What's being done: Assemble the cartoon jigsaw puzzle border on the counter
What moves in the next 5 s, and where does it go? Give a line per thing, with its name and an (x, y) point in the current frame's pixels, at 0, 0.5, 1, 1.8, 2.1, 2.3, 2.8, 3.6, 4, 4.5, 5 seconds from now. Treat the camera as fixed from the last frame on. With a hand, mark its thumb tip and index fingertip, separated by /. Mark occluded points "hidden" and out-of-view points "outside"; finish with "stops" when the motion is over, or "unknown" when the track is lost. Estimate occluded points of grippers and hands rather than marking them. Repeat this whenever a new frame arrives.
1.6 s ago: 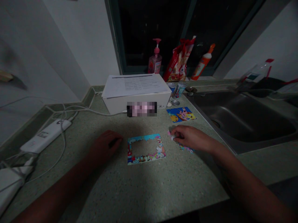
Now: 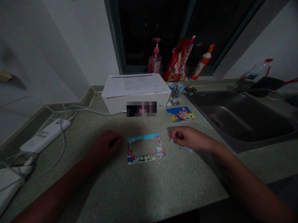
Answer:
white cartoon jigsaw piece: (172, 140) (165, 139) (156, 140) (157, 141) stops
left hand: (120, 139)/(122, 140) (119, 139)/(122, 140) (120, 139)/(122, 140) (120, 139)/(122, 140) (120, 139)/(122, 140) (120, 139)/(122, 140) (120, 138)/(122, 139) (152, 146)/(151, 146) (151, 145)/(150, 145) (152, 144)/(152, 144) (155, 145)/(154, 144)
right hand: (174, 139)/(174, 141) (167, 139)/(167, 139) (158, 142)/(157, 143) (160, 139)/(156, 141) (160, 141)/(156, 142) (160, 140)/(156, 142) (160, 140)/(155, 142) (164, 135)/(161, 139) (165, 136)/(162, 139) stops

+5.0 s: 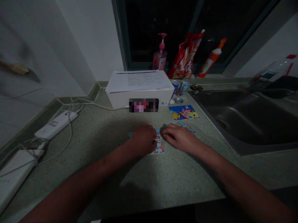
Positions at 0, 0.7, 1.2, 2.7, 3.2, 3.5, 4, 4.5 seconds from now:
left hand: (154, 141)/(154, 140) (153, 140)/(154, 140) (153, 140)/(155, 140) (114, 128)/(115, 129) (118, 128)/(118, 130) stops
right hand: (165, 135)/(162, 137) (165, 139)/(161, 141) (164, 141)/(161, 144) (185, 122)/(184, 125) (182, 128)/(181, 131) (179, 129)/(177, 131) (176, 130)/(175, 131) (176, 130)/(174, 131)

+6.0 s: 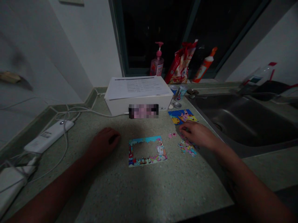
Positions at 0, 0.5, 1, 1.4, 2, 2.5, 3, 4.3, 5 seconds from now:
right hand: (181, 130)/(179, 133) (188, 128)/(187, 131) (189, 131)/(186, 133) (187, 134)/(188, 136) (184, 141)/(184, 142) (189, 150)/(189, 149) (193, 155)/(191, 153) (172, 140)/(169, 136) (167, 137)/(167, 138)

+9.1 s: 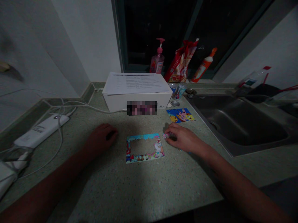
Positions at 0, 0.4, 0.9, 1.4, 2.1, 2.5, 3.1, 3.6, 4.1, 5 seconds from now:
pink and white jigsaw piece: (166, 136) (165, 137) (165, 137) (164, 137) (163, 134) (154, 133) (150, 135) (148, 139) stops
left hand: (116, 133)/(117, 134) (116, 133)/(117, 134) (116, 133)/(117, 134) (116, 133)/(117, 134) (118, 134)/(119, 134) (139, 137)/(143, 136) (145, 136)/(148, 135) (145, 140)/(146, 140) (146, 140)/(148, 141) (144, 145)/(145, 146)
right hand: (167, 138)/(165, 136) (167, 139)/(166, 137) (166, 139)/(164, 136) (166, 139)/(165, 136) (163, 134)/(162, 133) (154, 133)/(154, 131) (149, 135)/(152, 134) (157, 134)/(153, 135) (155, 140)/(151, 140) (155, 140)/(150, 140)

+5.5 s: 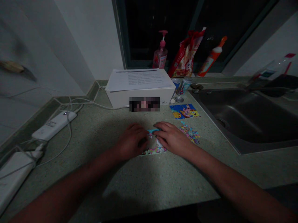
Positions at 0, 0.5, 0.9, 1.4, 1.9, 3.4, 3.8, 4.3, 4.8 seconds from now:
left hand: (146, 140)/(148, 142) (147, 142)/(149, 143) (147, 142)/(149, 142) (147, 142)/(149, 142) (147, 143)/(149, 142) (137, 128)/(139, 127) (122, 128)/(125, 127) (124, 129)/(127, 129) (124, 130)/(127, 130)
right hand: (157, 136)/(152, 136) (157, 137)/(152, 135) (157, 137)/(152, 136) (157, 137)/(152, 135) (157, 137)/(152, 135) (165, 129)/(157, 127) (178, 121)/(172, 120) (180, 123)/(176, 122) (178, 125)/(174, 125)

